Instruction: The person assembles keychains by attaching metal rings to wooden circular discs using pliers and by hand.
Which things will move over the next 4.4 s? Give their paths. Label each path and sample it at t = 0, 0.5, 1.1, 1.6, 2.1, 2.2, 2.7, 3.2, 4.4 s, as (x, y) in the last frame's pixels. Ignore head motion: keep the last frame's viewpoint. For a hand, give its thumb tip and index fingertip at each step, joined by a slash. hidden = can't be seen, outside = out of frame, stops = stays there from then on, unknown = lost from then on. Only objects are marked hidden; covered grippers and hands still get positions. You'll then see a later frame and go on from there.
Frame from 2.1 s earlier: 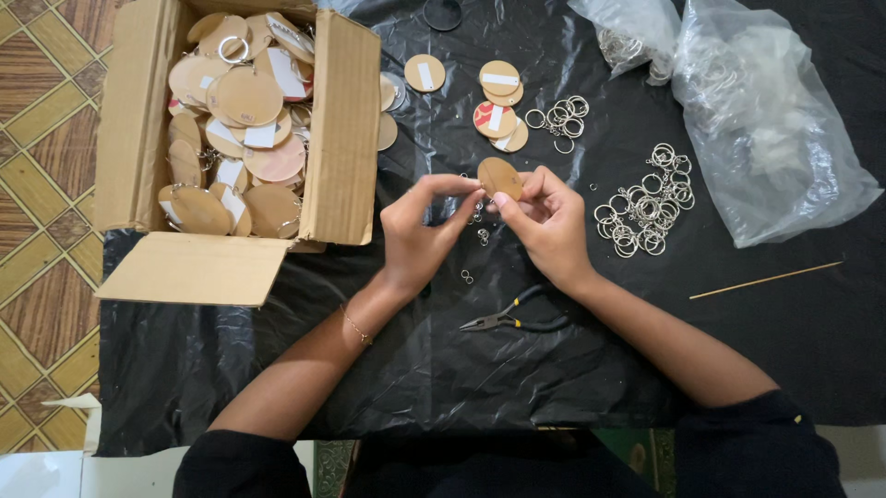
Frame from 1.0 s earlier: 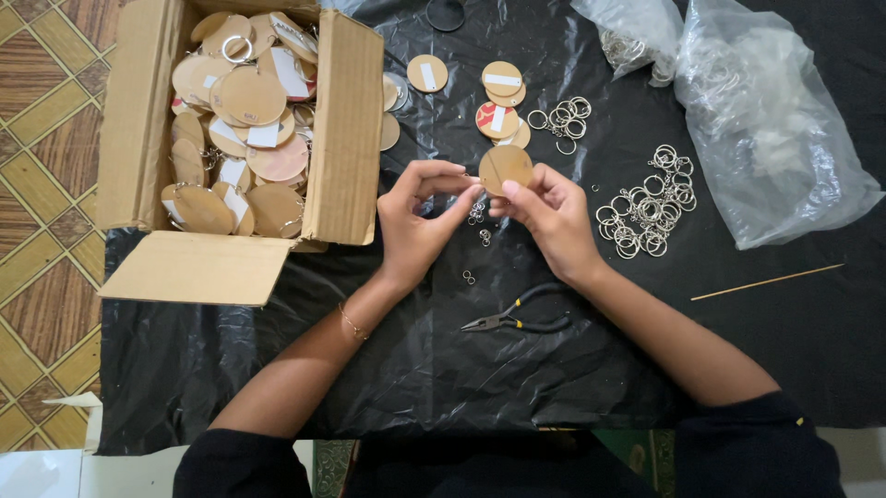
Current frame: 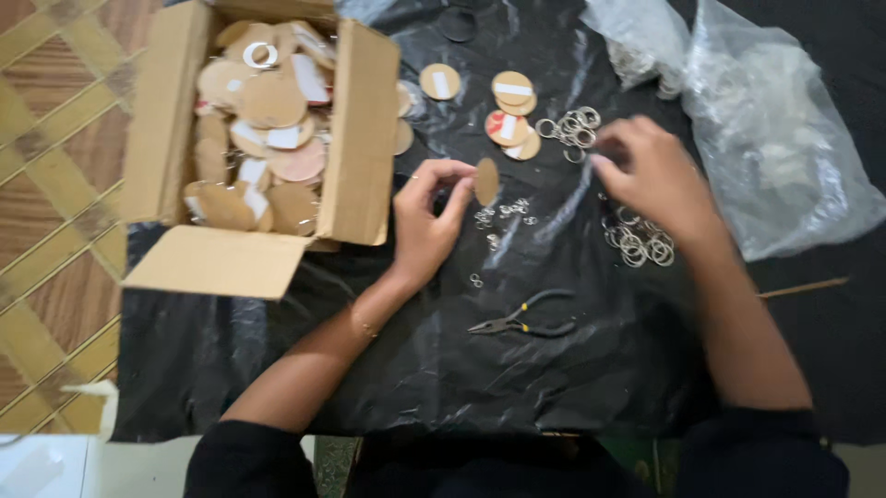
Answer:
round wooden disc with a thin line: (486, 181) (485, 184) (473, 194) (473, 197) (475, 201) (474, 201) (475, 201) (481, 197) (483, 191)
metal key ring with chain: hidden (618, 215) (628, 217) (625, 217) (638, 219) (637, 216) (642, 221) (643, 160) (540, 158)
left hand: (469, 178)/(472, 171) (466, 181)/(469, 177) (467, 188)/(463, 186) (467, 193)/(466, 188) (468, 193)/(467, 188) (468, 192)/(467, 189) (468, 192)/(467, 189) (471, 189)/(474, 185) (476, 189)/(477, 176)
right hand: (596, 162)/(596, 144) (631, 233)/(630, 213) (628, 220)/(645, 225) (633, 229)/(633, 224) (649, 231)/(639, 218) (647, 228)/(641, 215) (654, 230)/(640, 216) (649, 150)/(650, 145) (545, 142)/(538, 156)

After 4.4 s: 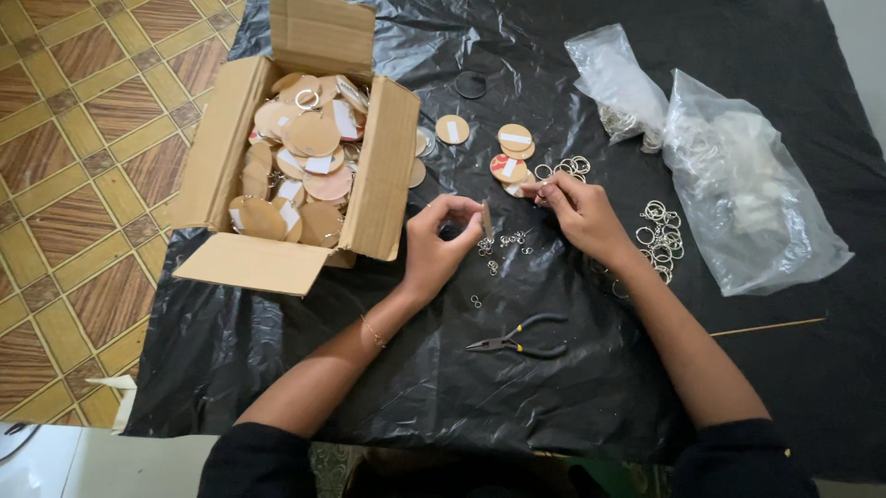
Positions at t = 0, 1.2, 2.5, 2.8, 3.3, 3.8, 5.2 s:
round wooden disc with a thin line: (486, 220) (495, 229) (502, 239) stops
metal key ring with chain: (537, 195) (524, 216) (516, 215) stops
left hand: (480, 218)/(481, 207) (491, 222)/(489, 212) (498, 233)/(497, 219) stops
right hand: (542, 181)/(535, 194) (523, 211)/(517, 200) (514, 211)/(507, 200) (512, 215)/(505, 203) (514, 212)/(508, 199) (514, 213)/(507, 202) (526, 220)/(517, 204)

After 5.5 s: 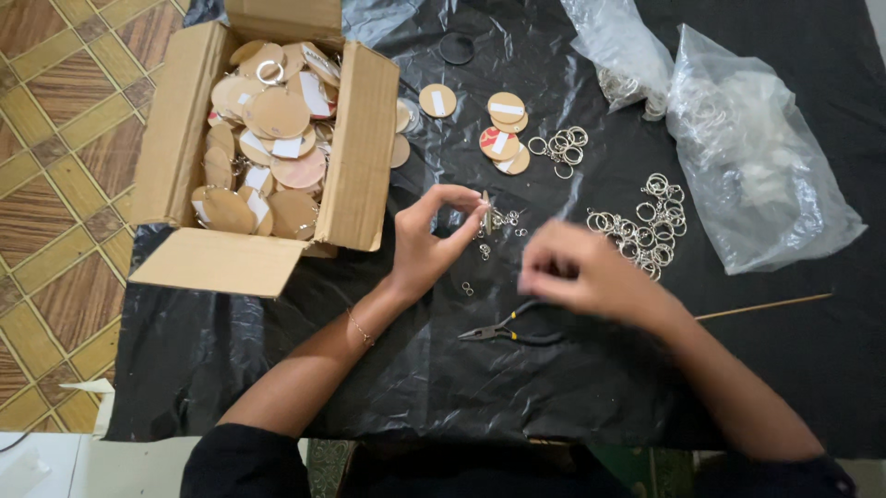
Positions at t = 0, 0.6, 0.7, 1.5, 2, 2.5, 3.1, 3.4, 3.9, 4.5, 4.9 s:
metal key ring with chain: (487, 225) (483, 224) (482, 226) (488, 235) (488, 245) (488, 244) hidden hidden hidden hidden hidden
needle-nose pliers: (507, 328) (517, 319) (524, 302) (537, 222) (537, 224) (536, 227) (537, 230) (535, 231) (534, 235) (535, 237) (541, 232)
left hand: (482, 209)/(478, 196) (483, 208)/(477, 196) (483, 208)/(477, 195) (492, 217)/(486, 201) (491, 217)/(486, 196) (491, 221)/(486, 198) (506, 232)/(503, 214) (503, 231)/(500, 221) (502, 233)/(499, 226) (503, 234)/(499, 230) (506, 231)/(500, 207)
right hand: (523, 285)/(522, 273) (533, 334)/(550, 331) (542, 302)/(551, 321) (546, 263)/(546, 253) (544, 260)/(549, 250) (548, 258)/(551, 248) (546, 257)/(551, 245) (542, 256)/(550, 245) (545, 254)/(552, 246) stops

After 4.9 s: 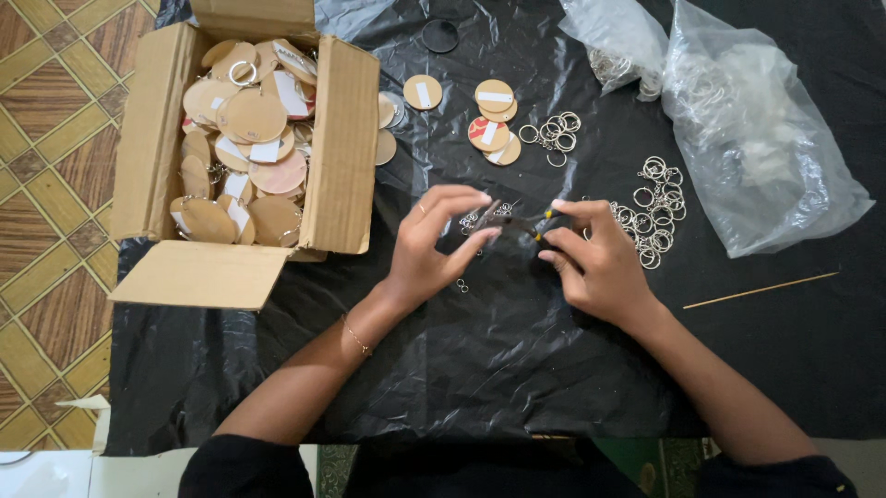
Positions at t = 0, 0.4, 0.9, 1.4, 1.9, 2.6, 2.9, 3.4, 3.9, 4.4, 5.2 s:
round wooden disc with a thin line: (486, 214) (489, 210) (411, 137) (285, 130) stops
needle-nose pliers: (534, 225) (533, 223) (545, 225) (532, 232) (530, 238) (515, 306) stops
round wooden disc with red and white label: (487, 133) (487, 133) (487, 133) (487, 133) (487, 133) (487, 133) (489, 137) (470, 129) (457, 130) (462, 136) (489, 160)
left hand: (497, 227)/(489, 203) (484, 216)/(484, 210) (419, 138)/(410, 130) (242, 137)/(229, 76) (238, 123)/(234, 66) (495, 162)/(495, 121) (487, 165)/(490, 150) (450, 125)/(459, 112) (463, 131)/(445, 106) (468, 134)/(456, 118) (493, 154)/(491, 136)
right hand: (542, 249)/(550, 243) (541, 251)/(549, 245) (559, 257)/(562, 256) (550, 267)/(553, 264) (546, 271)/(551, 265) (526, 316)/(555, 307) (528, 315)/(555, 307) (519, 314)/(527, 304) (490, 245)/(485, 233) (457, 227)/(464, 226) (533, 146)/(527, 145)

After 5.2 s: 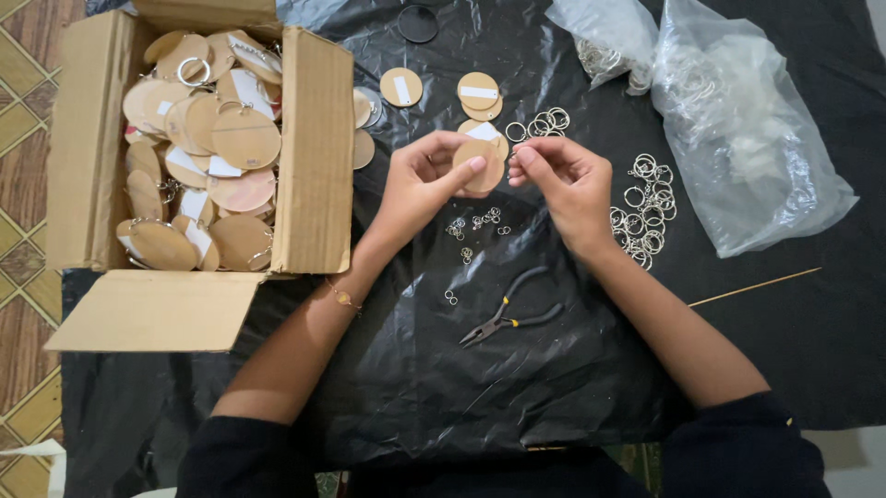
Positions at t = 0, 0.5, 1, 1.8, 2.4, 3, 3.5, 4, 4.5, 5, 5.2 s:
round wooden disc with red and white label: (478, 166) (481, 170) (478, 172) (476, 179) (474, 181) (470, 181) (473, 185) (472, 177) (480, 165) (498, 186) (492, 189)
small metal jump ring: (511, 160) (509, 161) (507, 163) (502, 168) (498, 178) (497, 177) (499, 181) (497, 175) (505, 164) (499, 168) (493, 170)
left hand: (482, 159)/(479, 139) (484, 163)/(481, 144) (482, 163)/(482, 144) (487, 169)/(487, 149) (493, 180)/(492, 158) (490, 180)/(490, 162) (493, 183)/(491, 162) (494, 177)/(492, 156) (490, 170)/(500, 164) (493, 177)/(493, 164) (496, 180)/(492, 170)
right hand: (524, 150)/(518, 148) (516, 157)/(513, 153) (516, 159)/(511, 156) (509, 166)/(508, 164) (500, 177)/(503, 176) (497, 176)/(503, 176) (503, 182)/(505, 179) (500, 180)/(504, 173) (515, 172)/(516, 165) (507, 170)/(532, 170) (504, 174)/(528, 171)

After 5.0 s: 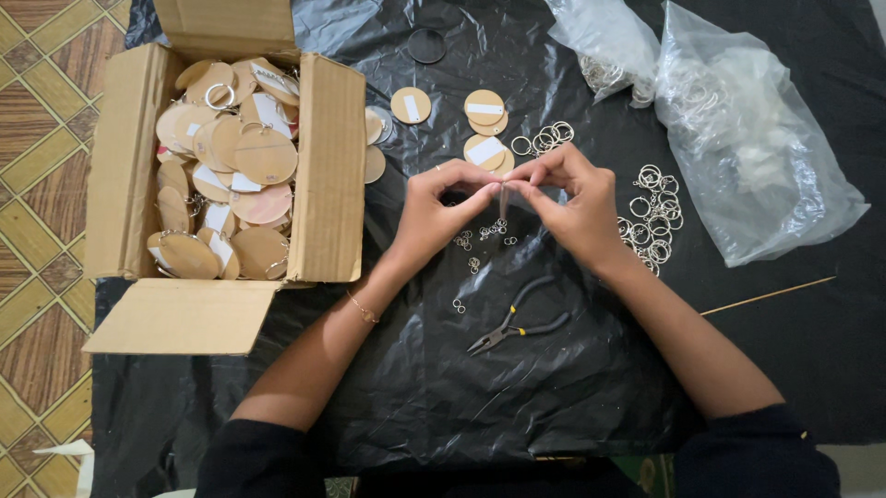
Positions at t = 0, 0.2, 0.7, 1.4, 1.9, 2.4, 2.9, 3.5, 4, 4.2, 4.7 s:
round wooden disc with red and white label: (503, 198) (497, 200) (479, 179) (484, 185) (484, 186) (485, 186) (499, 193) (502, 200) (501, 200) (499, 200) (490, 189)
metal key ring with chain: hidden hidden hidden (615, 227) (623, 218) (631, 196) (543, 183) (522, 181) (523, 180) (525, 176) (493, 207)
left hand: (498, 189)/(497, 177) (500, 192)/(496, 182) (476, 173)/(475, 167) (481, 173)/(479, 180) (481, 174)/(479, 181) (481, 175)/(479, 180) (496, 192)/(491, 196) (504, 200)/(497, 197) (503, 199)/(496, 195) (501, 197)/(496, 194) (489, 185)/(487, 182)
right hand: (511, 182)/(535, 183) (508, 187)/(531, 184) (575, 162)/(567, 153) (610, 239)/(617, 220) (627, 220)/(633, 220) (632, 191)/(620, 185) (545, 177)/(548, 168) (527, 173)/(527, 160) (527, 170)/(527, 160) (530, 169)/(531, 155) (527, 259)/(534, 242)

